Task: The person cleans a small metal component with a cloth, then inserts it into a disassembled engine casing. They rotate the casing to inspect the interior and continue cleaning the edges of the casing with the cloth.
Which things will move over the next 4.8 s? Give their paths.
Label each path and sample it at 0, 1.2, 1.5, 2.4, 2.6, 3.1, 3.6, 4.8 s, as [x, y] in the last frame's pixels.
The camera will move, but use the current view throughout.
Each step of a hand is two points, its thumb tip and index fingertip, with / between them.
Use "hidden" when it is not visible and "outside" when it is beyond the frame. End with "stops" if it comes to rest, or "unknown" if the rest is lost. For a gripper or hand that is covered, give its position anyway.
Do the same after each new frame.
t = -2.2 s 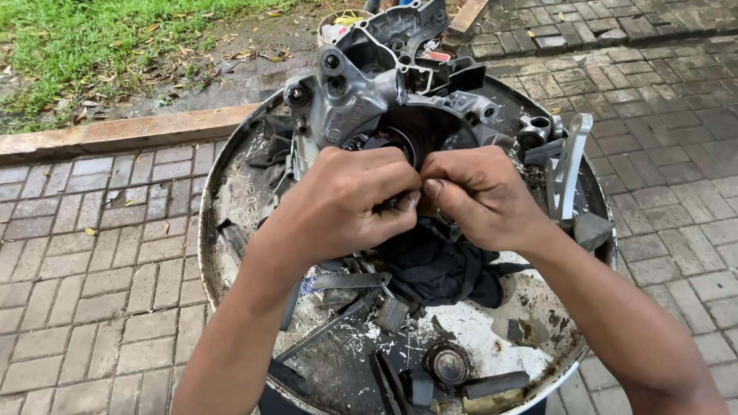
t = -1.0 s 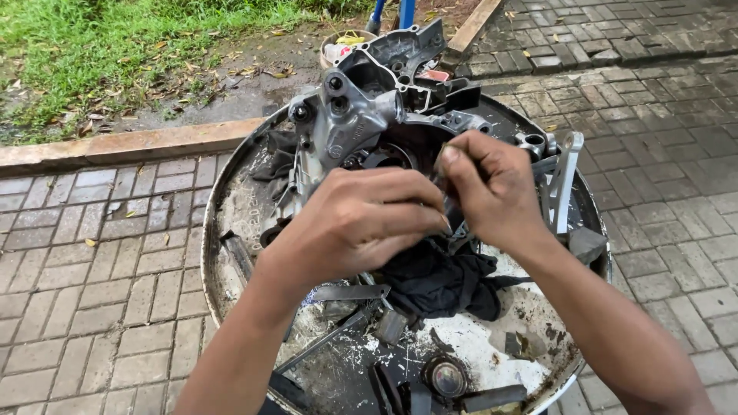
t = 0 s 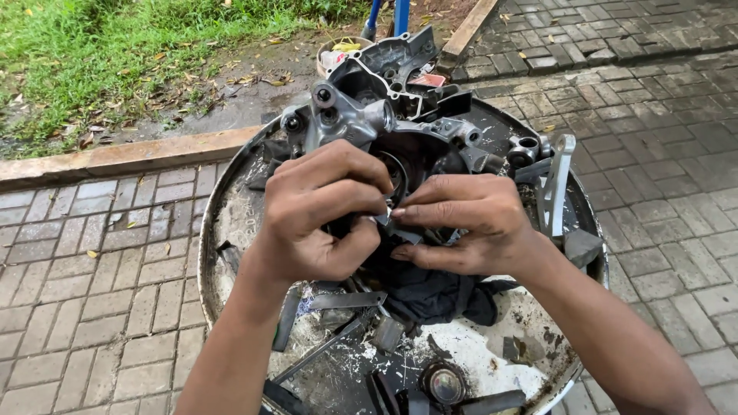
small folded piece of abrasive cloth: [389, 216] [408, 209] [410, 219] [426, 216] [423, 214] [430, 208] [434, 215] [411, 208]
left hand: [367, 208]/[380, 209] [402, 215]/[407, 205] [403, 224]/[404, 219] [414, 225]/[423, 215] [410, 220]/[419, 213] [416, 216]/[421, 202] [424, 217]/[423, 205] [398, 220]/[402, 192]
right hand: [397, 257]/[394, 217] [413, 206]/[413, 212] [418, 212]/[419, 221] [429, 206]/[434, 223] [426, 200]/[432, 217] [430, 195]/[433, 211] [438, 203]/[431, 217] [421, 220]/[418, 224]

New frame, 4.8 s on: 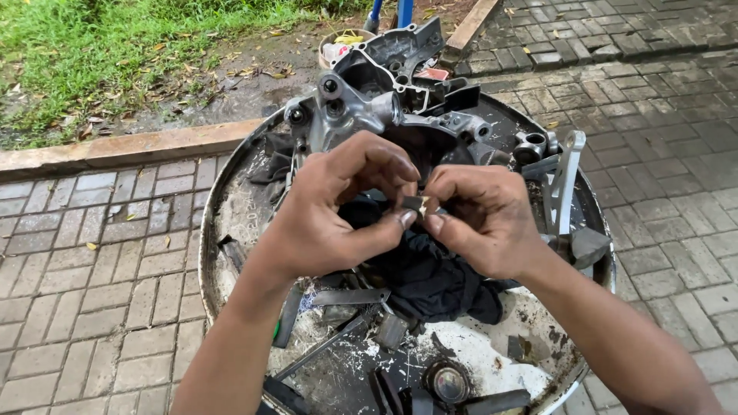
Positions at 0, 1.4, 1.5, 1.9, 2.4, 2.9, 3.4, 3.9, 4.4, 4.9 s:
small folded piece of abrasive cloth: [420, 205] [444, 216] [444, 215] [448, 212] [435, 213] [440, 220] [428, 242] [429, 222] [439, 221] [431, 217]
left hand: [406, 217]/[412, 188] [424, 227]/[397, 219] [424, 229]/[397, 223] [432, 229]/[402, 233] [420, 226]/[432, 184] [414, 230]/[437, 227] [411, 245]/[430, 257] [417, 221]/[430, 214] [422, 222]/[434, 214] [420, 222]/[423, 207]
right hand: [430, 217]/[426, 222] [451, 218]/[461, 231] [452, 217]/[461, 231] [463, 216]/[454, 214] [447, 216]/[440, 218] [428, 235]/[441, 233] [437, 243]/[427, 248] [429, 219]/[436, 218] [443, 224]/[452, 223] [451, 211]/[452, 208]

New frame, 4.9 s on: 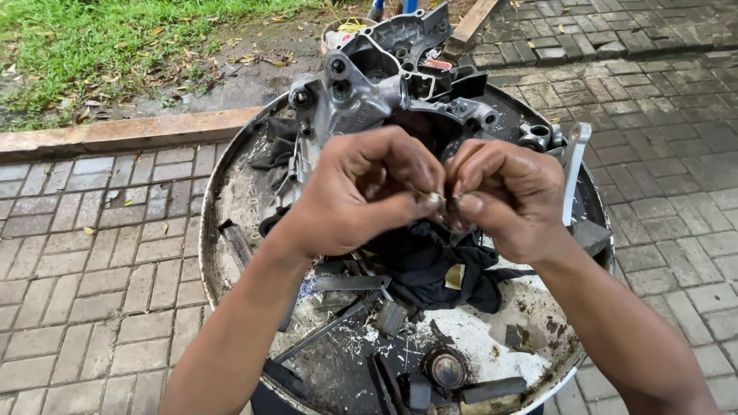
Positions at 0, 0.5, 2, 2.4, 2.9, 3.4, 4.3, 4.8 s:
grey metal engine casing half: [382, 141] [382, 141] [396, 150] [398, 167] [412, 192] [418, 193] [410, 164] [398, 155]
small folded piece of abrasive cloth: [438, 199] [421, 168] [489, 102] [501, 94] [504, 95] [493, 116] [504, 99] [486, 110]
left hand: [428, 203]/[431, 189] [408, 169]/[418, 163] [366, 154]/[372, 55] [385, 183]/[395, 100] [417, 257]/[401, 220] [422, 260]/[398, 219] [388, 122]/[379, 81] [399, 167]/[371, 60]
right hand: [458, 194]/[459, 192] [412, 218]/[452, 214] [502, 100]/[509, 98] [507, 102]/[513, 104] [502, 99]/[509, 105] [494, 109]/[498, 99] [507, 98]/[515, 83] [496, 116]/[495, 114]

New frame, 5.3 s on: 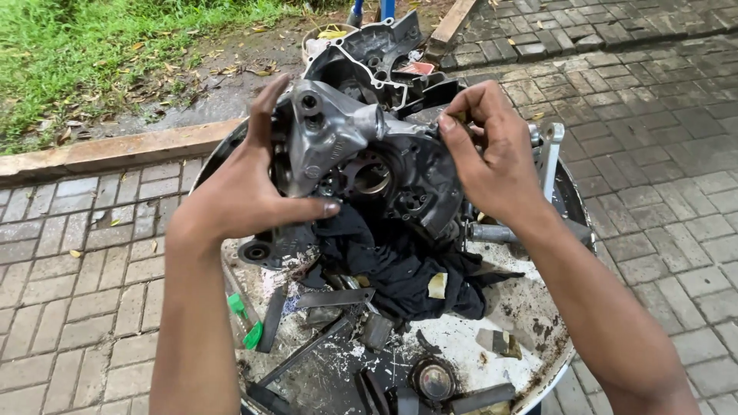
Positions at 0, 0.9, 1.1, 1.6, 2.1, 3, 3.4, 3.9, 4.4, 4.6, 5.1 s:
small folded piece of abrasive cloth: [453, 118] [452, 106] [466, 94] [467, 115] [469, 118] [470, 122] [471, 121] [473, 117] [484, 111] [473, 121] [465, 116]
left hand: [336, 215]/[283, 72] [352, 177]/[309, 79] [353, 162]/[305, 73] [368, 159]/[312, 75] [367, 159]/[311, 77] [371, 168]/[312, 81] [371, 166]/[312, 79] [370, 168]/[312, 80] stops
right hand: [445, 121]/[452, 120] [458, 105]/[467, 102] [480, 92]/[486, 91] [467, 122]/[468, 115] [472, 122]/[477, 117] [477, 126]/[482, 137] [476, 125]/[483, 137] [486, 97]/[495, 111] [493, 106]/[495, 108] [475, 120]/[480, 125] [477, 112]/[479, 124]

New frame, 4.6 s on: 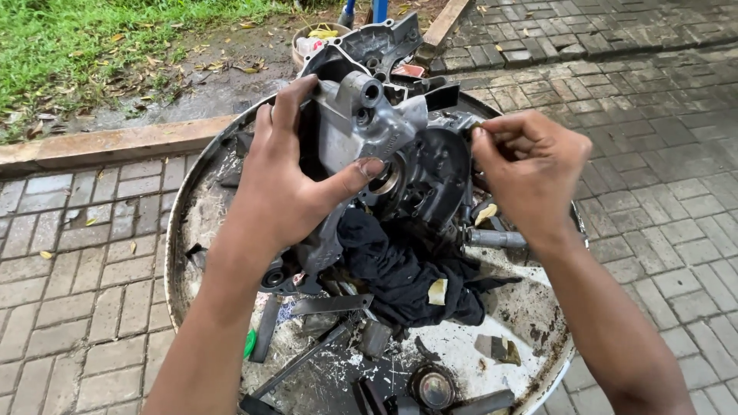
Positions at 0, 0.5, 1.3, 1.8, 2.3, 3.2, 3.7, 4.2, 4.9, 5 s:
small folded piece of abrasive cloth: [476, 127] [469, 122] [468, 122] [516, 111] [491, 112] [470, 126] [472, 125] [472, 122] [468, 124] [484, 121]
right hand: [478, 126]/[484, 130] [480, 118]/[482, 130] [477, 117]/[483, 129] [527, 99]/[532, 103] [488, 127]/[489, 110] [475, 135]/[474, 130] [477, 127]/[476, 125] [478, 125]/[474, 122] [475, 127]/[474, 122] [495, 107]/[494, 110]

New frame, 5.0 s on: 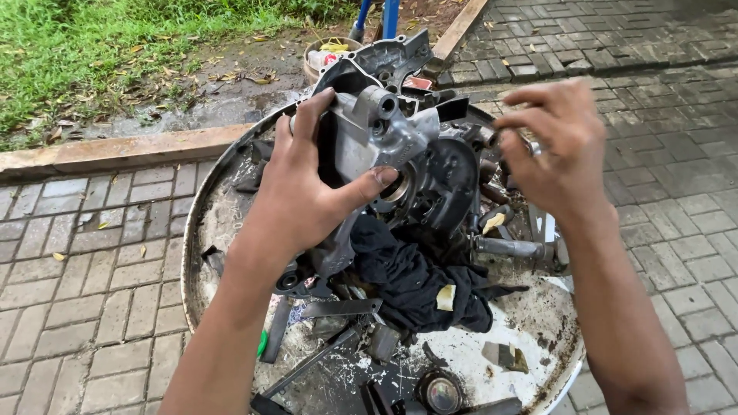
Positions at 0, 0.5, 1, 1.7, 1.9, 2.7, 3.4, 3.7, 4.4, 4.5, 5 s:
small folded piece of abrasive cloth: [492, 135] [482, 140] [478, 141] [480, 134] [480, 134] [485, 134] [481, 134] [479, 139] [484, 134] [475, 138] [476, 138]
right hand: [504, 121]/[502, 124] [494, 136]/[487, 136] [485, 146]/[482, 150] [490, 134]/[487, 124] [487, 137]/[486, 128] [492, 131]/[487, 124] [491, 134]/[485, 125] [490, 137]/[483, 129] [494, 130]/[488, 125] [489, 142]/[479, 136] [489, 140]/[479, 134]

